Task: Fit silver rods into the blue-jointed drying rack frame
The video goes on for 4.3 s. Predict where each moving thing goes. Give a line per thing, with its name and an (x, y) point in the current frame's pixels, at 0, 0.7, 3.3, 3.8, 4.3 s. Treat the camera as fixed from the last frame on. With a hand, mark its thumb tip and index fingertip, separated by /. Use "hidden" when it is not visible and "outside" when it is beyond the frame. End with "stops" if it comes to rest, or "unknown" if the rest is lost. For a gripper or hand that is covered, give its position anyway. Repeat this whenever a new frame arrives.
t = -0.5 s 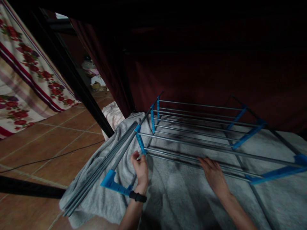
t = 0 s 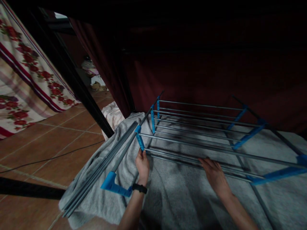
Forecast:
left hand: (144, 151)/(145, 149) (145, 151)/(146, 150) (146, 148)/(147, 152) (145, 149)/(147, 153) (154, 171)/(151, 161)

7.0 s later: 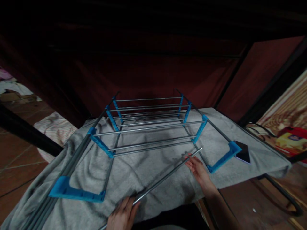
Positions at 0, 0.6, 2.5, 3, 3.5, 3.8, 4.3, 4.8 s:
silver rod: (156, 185) (161, 169) (165, 165) (163, 165) (160, 166) (157, 166) stops

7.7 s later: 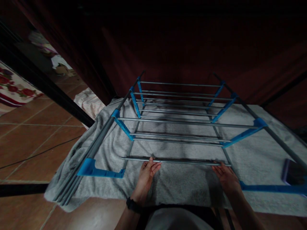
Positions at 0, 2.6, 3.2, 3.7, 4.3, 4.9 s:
silver rod: (175, 162) (176, 158) (179, 158) (179, 158) (177, 159) (174, 159)
right hand: (222, 165)/(223, 166) (230, 158)/(229, 158) (237, 158)/(236, 157) (233, 158)/(233, 159) (228, 159)/(228, 160) (223, 161)/(224, 161)

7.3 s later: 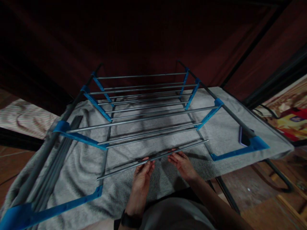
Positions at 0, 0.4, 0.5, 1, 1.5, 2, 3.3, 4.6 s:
silver rod: (158, 157) (159, 158) (159, 158) (159, 158) (158, 158) (157, 156) (143, 154) (104, 146)
left hand: (151, 162)/(147, 161) (153, 163)/(148, 160) (153, 162)/(149, 160) (152, 162)/(148, 162) (155, 161)/(152, 159) (140, 156)/(142, 156) (120, 152)/(128, 145) (122, 152)/(126, 146)
right hand: (173, 153)/(174, 152) (173, 153)/(174, 155) (173, 153)/(174, 155) (174, 154)/(174, 155) (171, 155)/(172, 153) (173, 154)/(174, 154) (167, 156)/(164, 155) (166, 168)/(163, 165)

